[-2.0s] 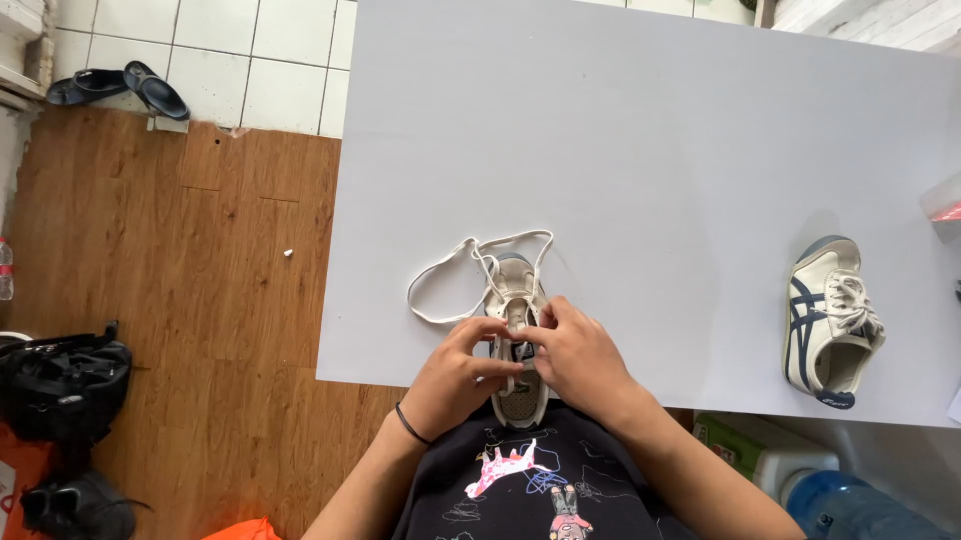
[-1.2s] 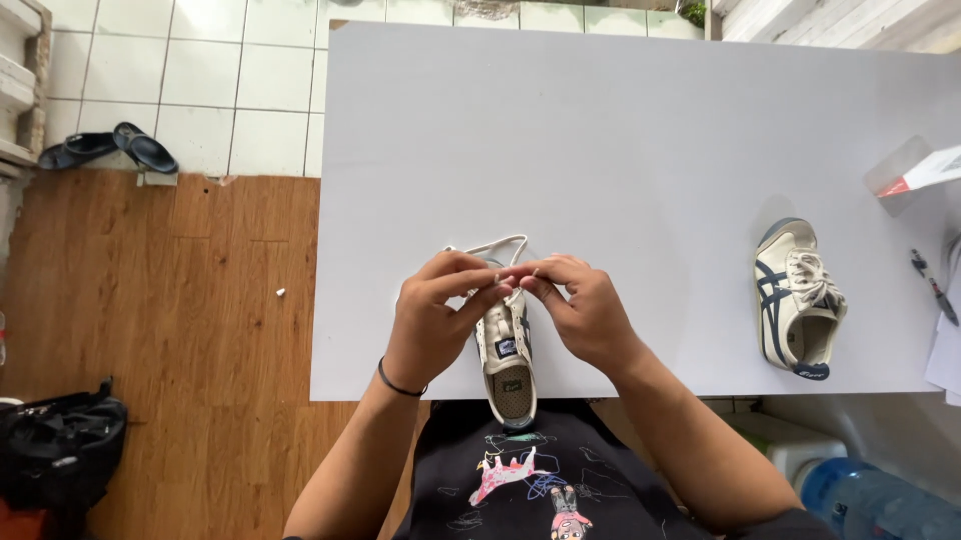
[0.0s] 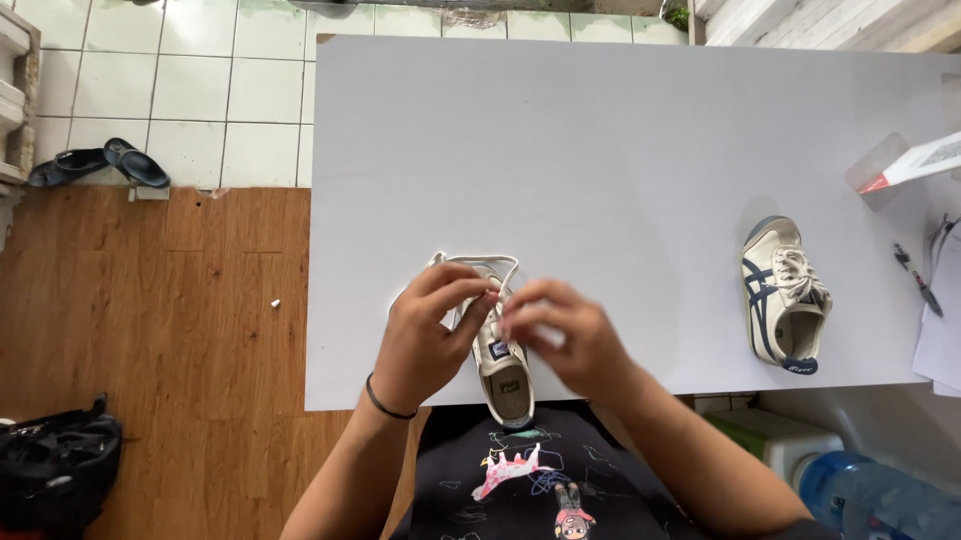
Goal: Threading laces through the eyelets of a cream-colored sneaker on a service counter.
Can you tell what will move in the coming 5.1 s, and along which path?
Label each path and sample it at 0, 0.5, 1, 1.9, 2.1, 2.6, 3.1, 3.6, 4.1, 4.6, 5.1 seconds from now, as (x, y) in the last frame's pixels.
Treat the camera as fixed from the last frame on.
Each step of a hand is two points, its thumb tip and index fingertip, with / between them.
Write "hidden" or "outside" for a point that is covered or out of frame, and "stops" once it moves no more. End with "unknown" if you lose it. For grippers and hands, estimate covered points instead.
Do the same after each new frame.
cream sneaker with navy stripes: (502, 347) (502, 347) (502, 347) (502, 347) (502, 347) (502, 347) (502, 347) (502, 347) (486, 341) (485, 350) (479, 356)
white shoelace: (490, 270) (492, 266) (495, 270) (508, 282) (489, 281) (559, 233) (588, 326) (502, 293) (499, 298) (529, 370) (497, 346)
left hand: (494, 294)/(499, 290) (486, 264)/(483, 256) (490, 251)/(496, 250) (519, 266)/(521, 262) (482, 262)/(477, 257) (569, 283)/(570, 239) (600, 381)/(563, 349) (460, 263)/(467, 241) (482, 285)/(478, 277) (477, 282)/(475, 273) (492, 314)/(465, 319)
right hand: (508, 332)/(505, 329) (499, 264)/(501, 256) (505, 259)/(504, 253) (512, 267)/(504, 269) (511, 312)/(503, 320) (486, 415)/(475, 431) (504, 420)/(480, 435) (494, 415)/(484, 434) (504, 439)/(494, 452) (682, 508)/(688, 501) (512, 380)/(516, 382)

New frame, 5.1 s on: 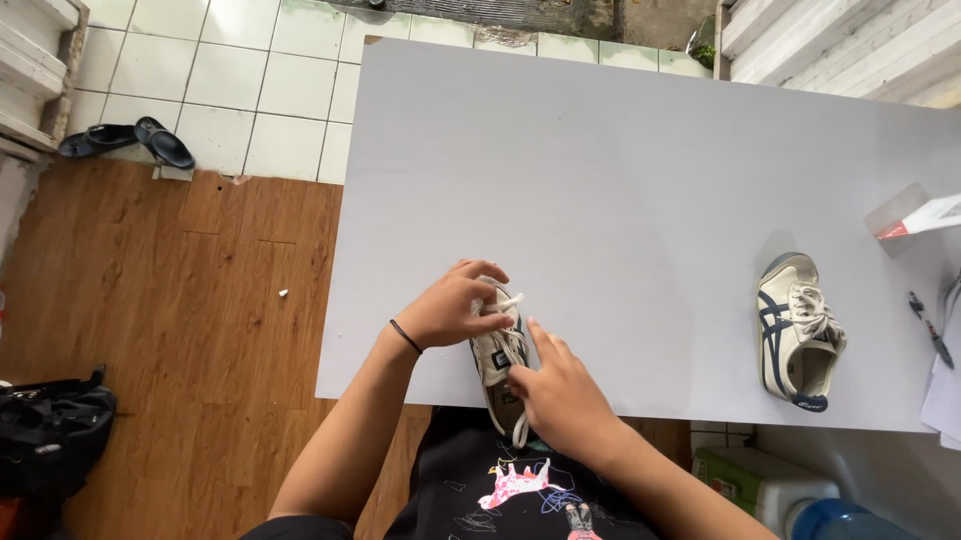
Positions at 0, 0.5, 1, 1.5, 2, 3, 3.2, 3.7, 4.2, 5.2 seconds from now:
cream sneaker with navy stripes: (500, 357) (496, 346) (495, 328) (498, 332) (507, 343) (509, 351) (512, 346) (510, 347) stops
white shoelace: (510, 353) (508, 345) (496, 333) (509, 348) (523, 362) (533, 309) (514, 310) (485, 312) (497, 309) (497, 307)
left hand: (509, 320)/(482, 322) (499, 274)/(492, 301) (502, 279)/(475, 318) (504, 288)/(495, 302) (510, 303)/(514, 318) (517, 313)/(522, 323) (466, 295)/(473, 306) (38, 318)/(66, 347) outside/(0, 361) (460, 330)/(469, 310)
right hand: (523, 388)/(526, 390) (544, 393)/(525, 394) (510, 380)/(504, 392) (534, 408)/(520, 418) (556, 432)/(538, 450) (515, 340)/(534, 310) (510, 335)/(528, 325) (527, 337)/(539, 344) (564, 299)/(575, 298) (492, 336)/(494, 335)

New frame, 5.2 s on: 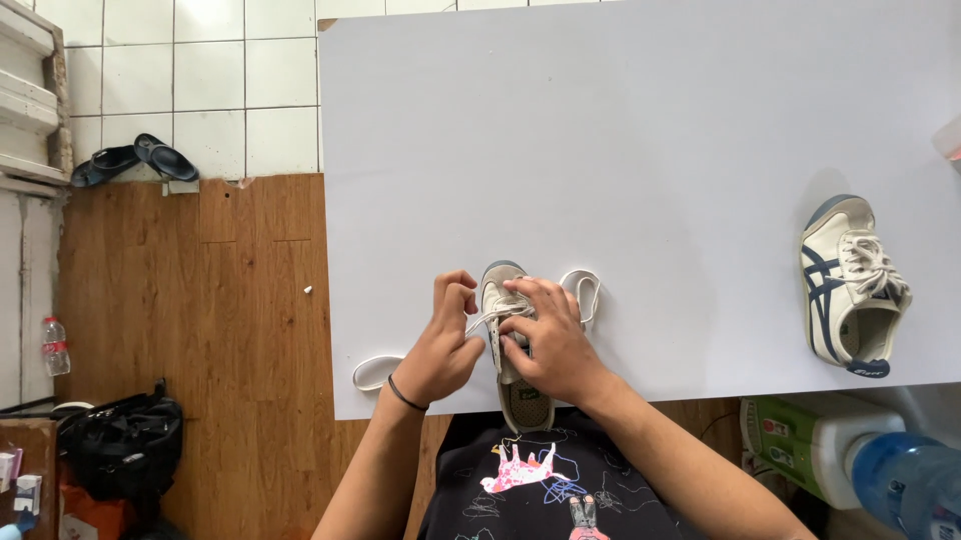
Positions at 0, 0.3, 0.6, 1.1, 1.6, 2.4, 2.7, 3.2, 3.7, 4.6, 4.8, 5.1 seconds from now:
cream sneaker with navy stripes: (515, 348) (517, 352) (517, 352) (515, 348) (513, 345) (512, 350) (510, 348) (514, 348) (511, 346) (502, 359) (495, 357) (476, 363)
white shoelace: (502, 312) (502, 314) (502, 314) (499, 310) (499, 303) (500, 312) (517, 333) (527, 317) (525, 314) (526, 333) (518, 327) (503, 326)
left hand: (466, 340)/(471, 321) (478, 372)/(480, 337) (497, 359)/(487, 332) (479, 319)/(486, 317) (490, 309)/(496, 306) (493, 322)/(492, 301) (493, 322)/(484, 287) (487, 304)/(468, 277) (495, 321)/(480, 313) (476, 348)/(475, 328) (468, 357)/(472, 319) (454, 363)/(455, 324)
right hand: (502, 340)/(504, 337) (490, 336)/(490, 322) (490, 329)/(492, 324) (502, 331)/(507, 326) (499, 321)/(502, 310) (520, 327)/(523, 331) (626, 461)/(647, 478) (533, 348)/(557, 337) (533, 365)/(546, 369) (615, 385)/(632, 403) (583, 361)/(595, 387) (532, 319)/(534, 308)

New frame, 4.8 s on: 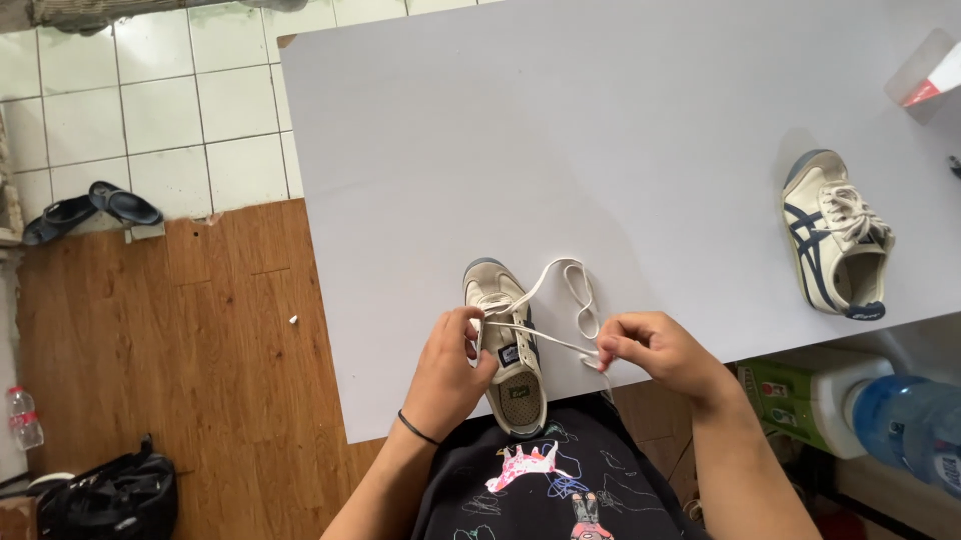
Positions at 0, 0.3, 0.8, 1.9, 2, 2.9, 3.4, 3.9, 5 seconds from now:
cream sneaker with navy stripes: (506, 349) (487, 358) (477, 368) (464, 379) (465, 379) (456, 373) (464, 373) (463, 374) (458, 385)
white shoelace: (526, 315) (511, 316) (488, 332) (547, 342) (555, 345) (486, 303) (489, 301) (484, 309) (440, 372)
left hand: (479, 353)/(478, 314) (465, 362)/(461, 321) (455, 369)/(456, 332) (446, 385)/(450, 355) (446, 384)/(450, 354) (459, 367)/(463, 360) (471, 354)/(472, 355) (474, 349)/(471, 350) unknown
right hand: (598, 339)/(612, 364) (538, 306)/(539, 295) (503, 330)/(506, 327) (820, 315)/(806, 321) (848, 314)/(838, 326) (559, 284)/(562, 278) (491, 344)/(499, 333) (473, 350)/(484, 343) (474, 368)/(474, 357)

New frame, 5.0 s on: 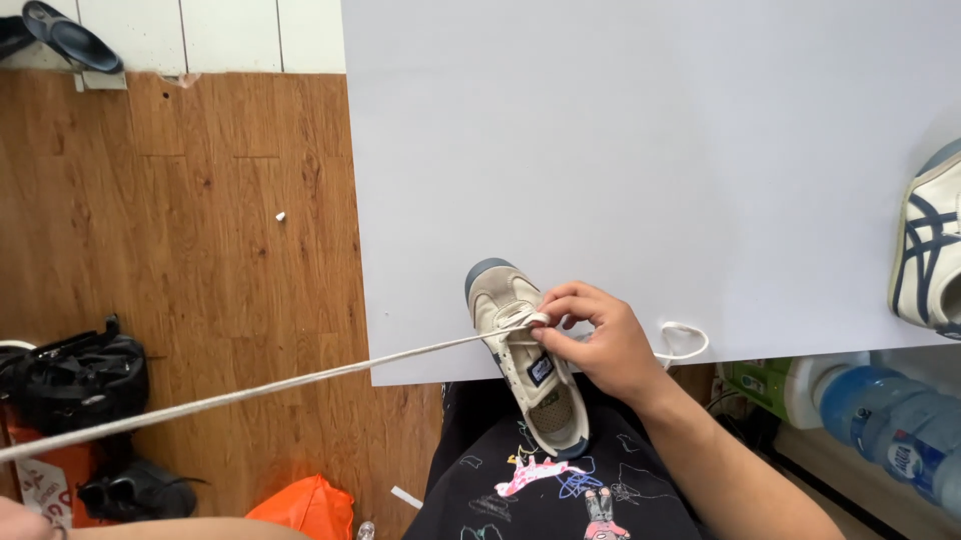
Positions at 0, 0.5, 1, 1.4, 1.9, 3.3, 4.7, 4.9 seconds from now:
cream sneaker with navy stripes: (526, 357) (549, 357) (553, 356) (553, 351) (549, 354) (550, 356) (545, 352) (543, 353)
white shoelace: (495, 333) (519, 340) (542, 333) (553, 317) (547, 314) (557, 325) (560, 311) (560, 313)
right hand: (537, 334)/(538, 323) (567, 334)/(573, 320) (635, 297)/(649, 292) (549, 354)/(549, 347) (533, 348)/(538, 340) (948, 424)/(926, 427) (570, 340)/(585, 353) (567, 344)/(581, 358)

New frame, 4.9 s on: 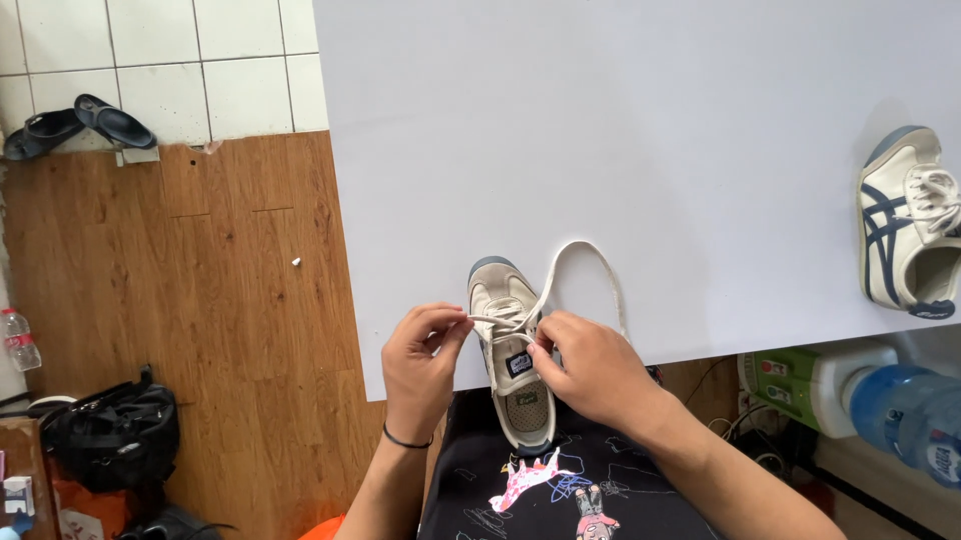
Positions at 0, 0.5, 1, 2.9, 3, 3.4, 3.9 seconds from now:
cream sneaker with navy stripes: (514, 357) (513, 354) (527, 351) (509, 346) (510, 346) (511, 346) (505, 329)
white shoelace: (526, 318) (523, 320) (535, 332) hidden (585, 317) (586, 339) (548, 321)
left hand: (469, 322)/(465, 315) (506, 360)/(477, 322) (496, 360)/(496, 339) (483, 356)/(485, 319) (487, 355)/(486, 317) (499, 350)/(509, 326) (544, 438)/(509, 443)
right hand: (535, 347)/(551, 360) (539, 361)/(564, 373) (615, 441)/(636, 451) unknown

